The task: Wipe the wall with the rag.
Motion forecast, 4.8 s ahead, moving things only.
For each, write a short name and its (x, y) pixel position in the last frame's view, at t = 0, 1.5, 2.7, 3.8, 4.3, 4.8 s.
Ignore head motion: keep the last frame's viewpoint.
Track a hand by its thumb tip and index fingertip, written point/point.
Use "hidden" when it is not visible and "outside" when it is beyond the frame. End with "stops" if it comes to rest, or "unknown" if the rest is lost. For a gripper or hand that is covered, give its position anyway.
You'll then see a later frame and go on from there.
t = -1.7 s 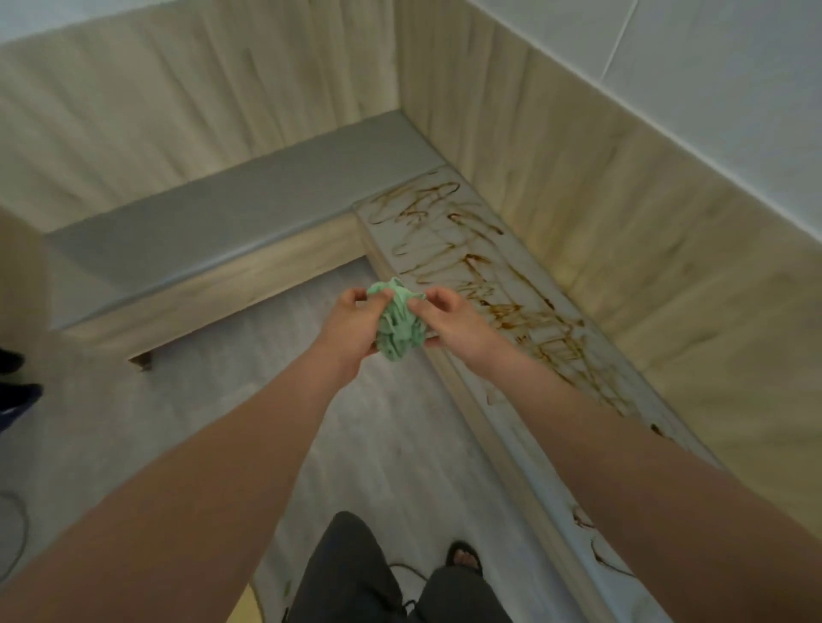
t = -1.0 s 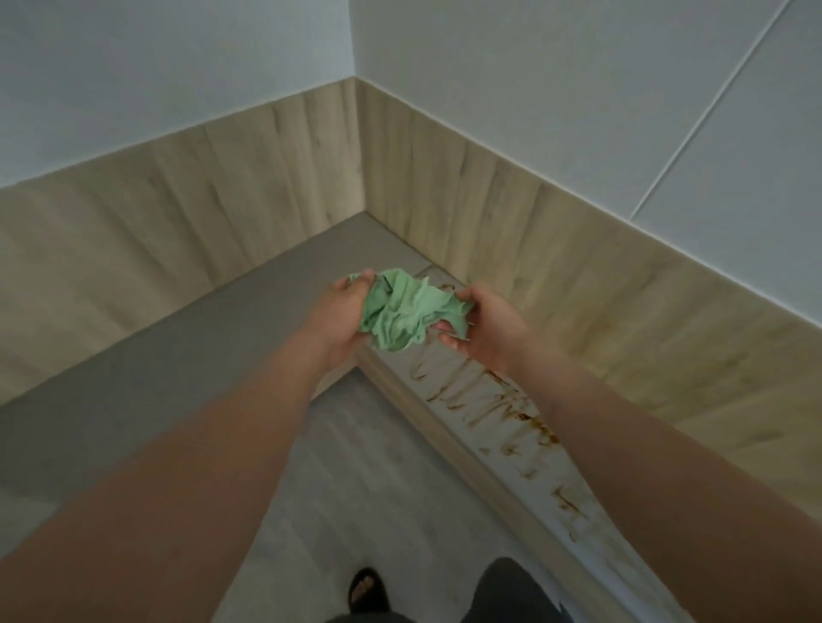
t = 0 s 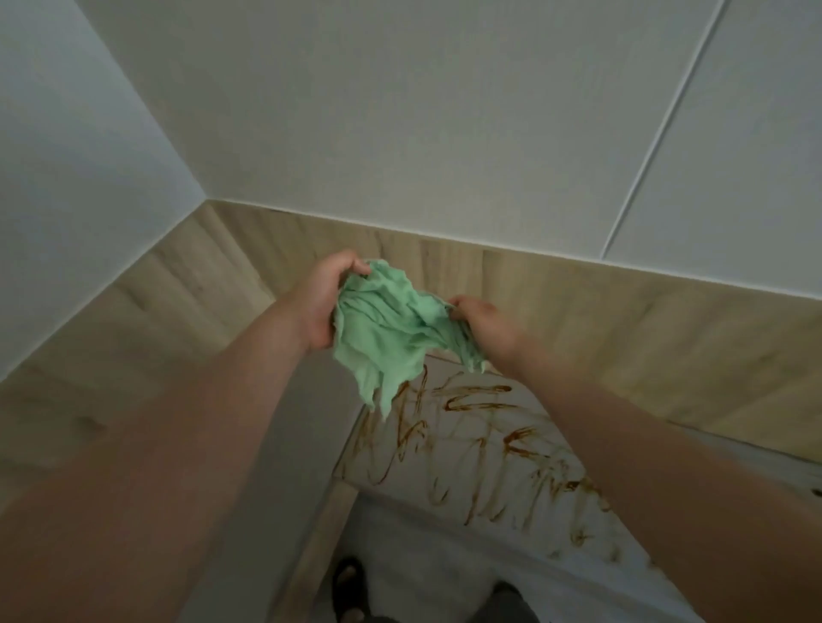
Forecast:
green rag: (393, 329) (385, 226) (426, 273) (496, 304) (428, 285) (430, 313)
left hand: (375, 272)/(391, 284) (351, 172)/(367, 171) (394, 235)/(412, 243) (412, 252)/(424, 244) (363, 261)/(384, 225) (393, 260)/(387, 227)
right hand: (453, 304)/(435, 317) (444, 260)/(426, 254) (466, 242)/(460, 258) (524, 288)/(497, 288) (426, 278)/(436, 281) (422, 311)/(429, 312)

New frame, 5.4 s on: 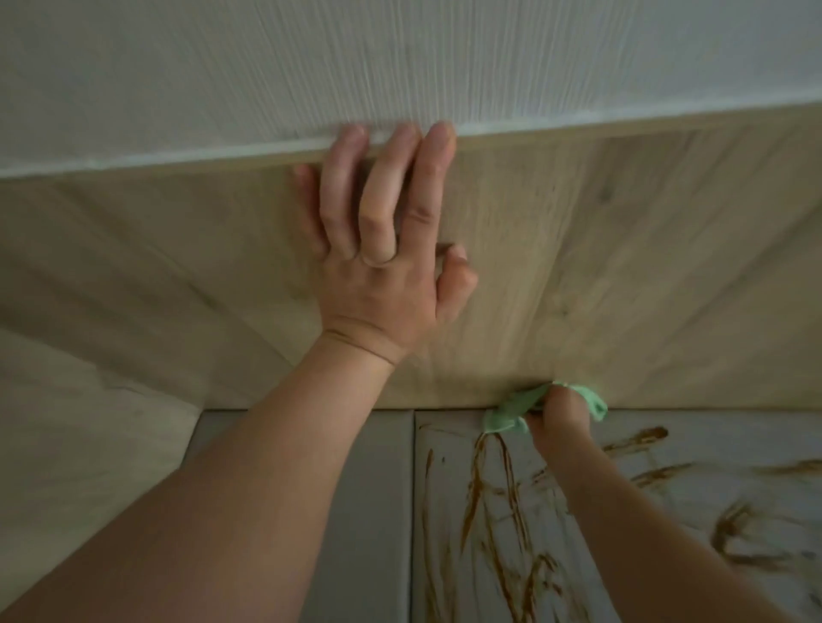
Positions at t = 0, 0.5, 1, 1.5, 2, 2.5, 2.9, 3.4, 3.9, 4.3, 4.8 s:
green rag: (539, 399) (462, 391) (646, 341) outside outside outside (765, 337) (730, 374) (679, 401) (699, 396) outside
left hand: (455, 233)/(425, 129) (453, 242)/(422, 138) (452, 279)/(411, 139) (499, 300)/(473, 138) outside outside outside outside outside outside outside
right hand: (539, 406)/(531, 393) (478, 391)/(469, 371) (588, 323)/(587, 342) outside outside outside (798, 343)/(775, 360) (764, 390)/(735, 400) (713, 413)/(656, 411) (788, 410)/(712, 363) outside

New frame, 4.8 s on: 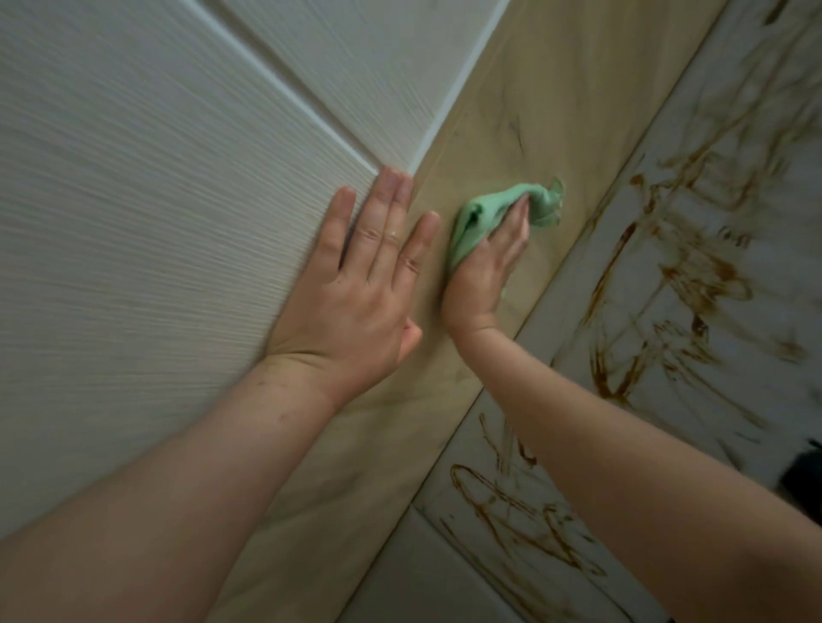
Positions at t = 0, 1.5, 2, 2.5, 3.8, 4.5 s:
green rag: (495, 216) (585, 10) outside (623, 71) (603, 165) (591, 83)
left hand: (427, 294)/(430, 191) (431, 295)/(432, 192) (574, 40)/outside outside (603, 17)/outside (606, 10)/outside
right hand: (480, 234)/(517, 206) (578, 4)/outside outside (617, 79)/(639, 75) (625, 149)/(600, 171) (564, 95)/(615, 64)

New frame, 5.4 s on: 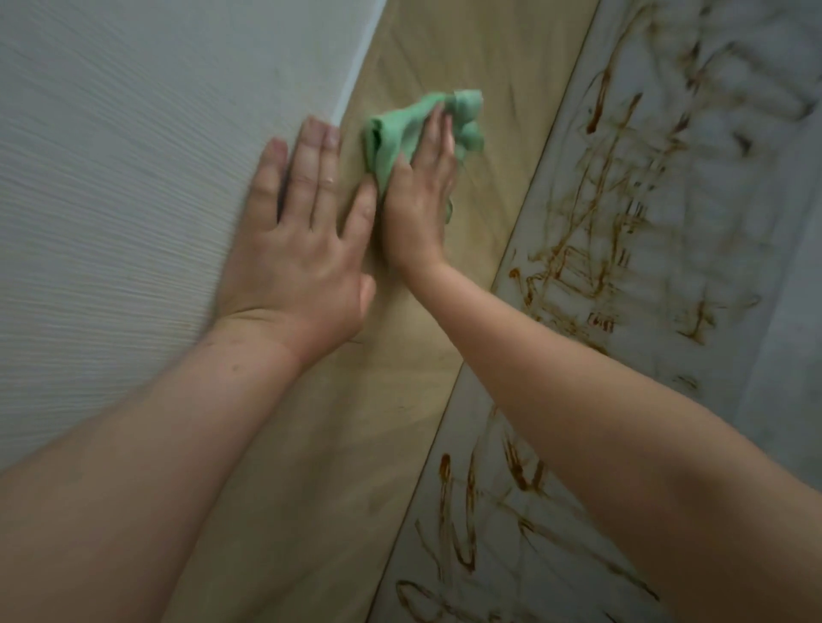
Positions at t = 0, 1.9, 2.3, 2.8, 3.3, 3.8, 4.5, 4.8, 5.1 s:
green rag: (414, 134) (466, 325) (482, 165) (457, 128) (499, 193) (505, 242) outside (601, 15) outside
left hand: (379, 256)/(372, 159) (371, 248)/(357, 148) (368, 247)/(355, 145) (373, 256)/(362, 151) (376, 256)/(348, 168) (491, 222)/(486, 235) outside (420, 27)/(430, 32) outside
right hand: (403, 146)/(439, 113) (494, 276)/(453, 306) (494, 162)/(498, 177) (461, 127)/(483, 122) (514, 128)/(470, 156) (479, 140)/(413, 218) outside/(499, 8) outside outside/(594, 20)

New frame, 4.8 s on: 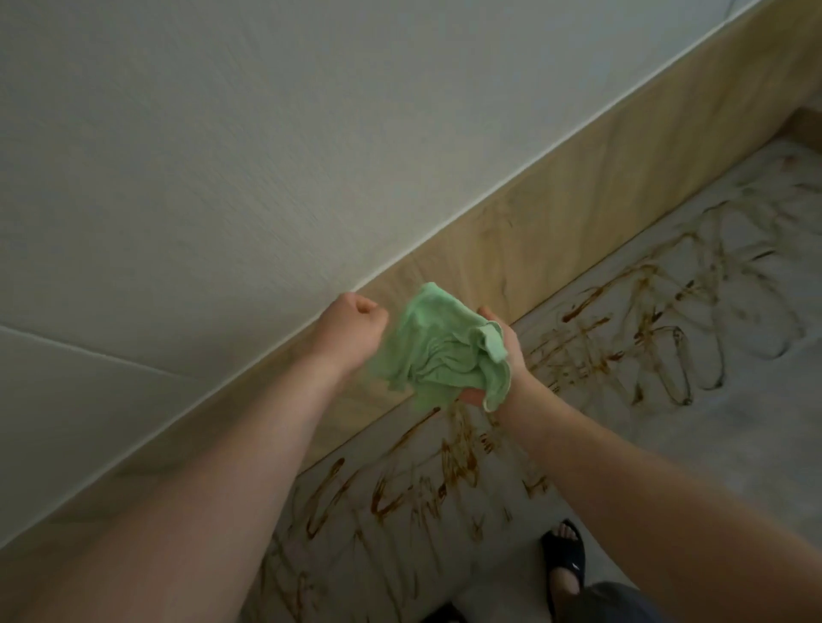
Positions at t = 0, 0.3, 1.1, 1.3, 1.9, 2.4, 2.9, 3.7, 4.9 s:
green rag: (443, 349) (493, 353) (493, 311) (481, 243) (514, 231) (482, 263) (508, 265) (512, 303) (529, 303)
left hand: (384, 313)/(382, 321) (510, 358)/(488, 348) (439, 266)/(447, 277) (424, 240)/(420, 244) (441, 234)/(458, 204) (478, 241)/(508, 209) (481, 255)/(508, 212) (475, 265)/(508, 216) (474, 266)/(507, 218)
right hand: (469, 319)/(428, 327) (508, 323)/(463, 337) (519, 292)/(493, 289) (499, 236)/(486, 241) (522, 221)/(538, 225) (481, 257)/(500, 262) (514, 260)/(526, 266) (518, 300)/(521, 304) (532, 301)/(532, 304)

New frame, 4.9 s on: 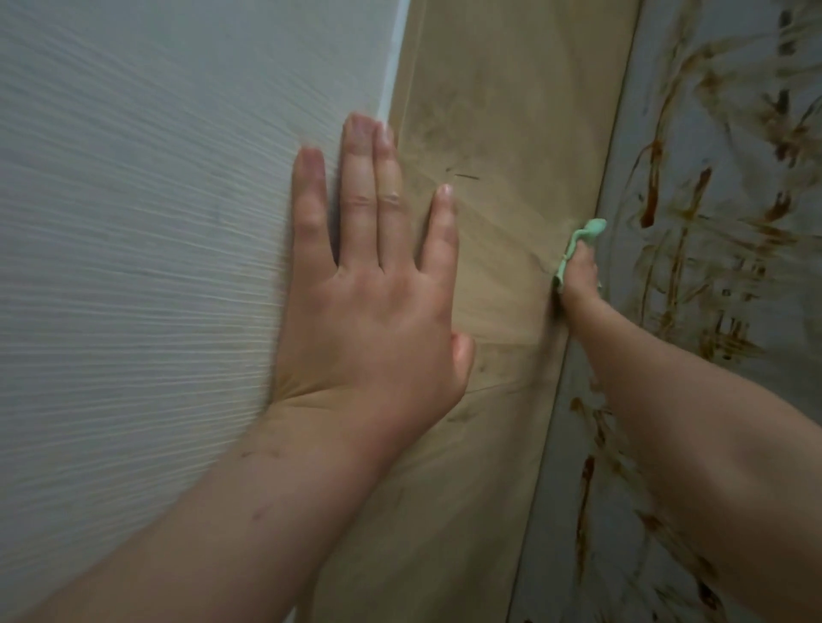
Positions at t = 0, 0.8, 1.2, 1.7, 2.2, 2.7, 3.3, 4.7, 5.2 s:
green rag: (578, 247) (530, 102) outside (500, 180) (551, 88) (593, 151) (595, 123) outside outside
left hand: (470, 314)/(448, 172) (464, 310)/(420, 250) (444, 312)/(401, 273) (450, 314)/(422, 251) outside (516, 38)/(496, 20) (511, 31)/(494, 22) (502, 37)/outside (501, 37)/outside
right hand: (581, 242)/(582, 243) (523, 80)/(547, 61) outside (497, 162)/(524, 147) (550, 65)/(569, 70) (595, 136)/(604, 150) (607, 100)/(602, 134) outside outside

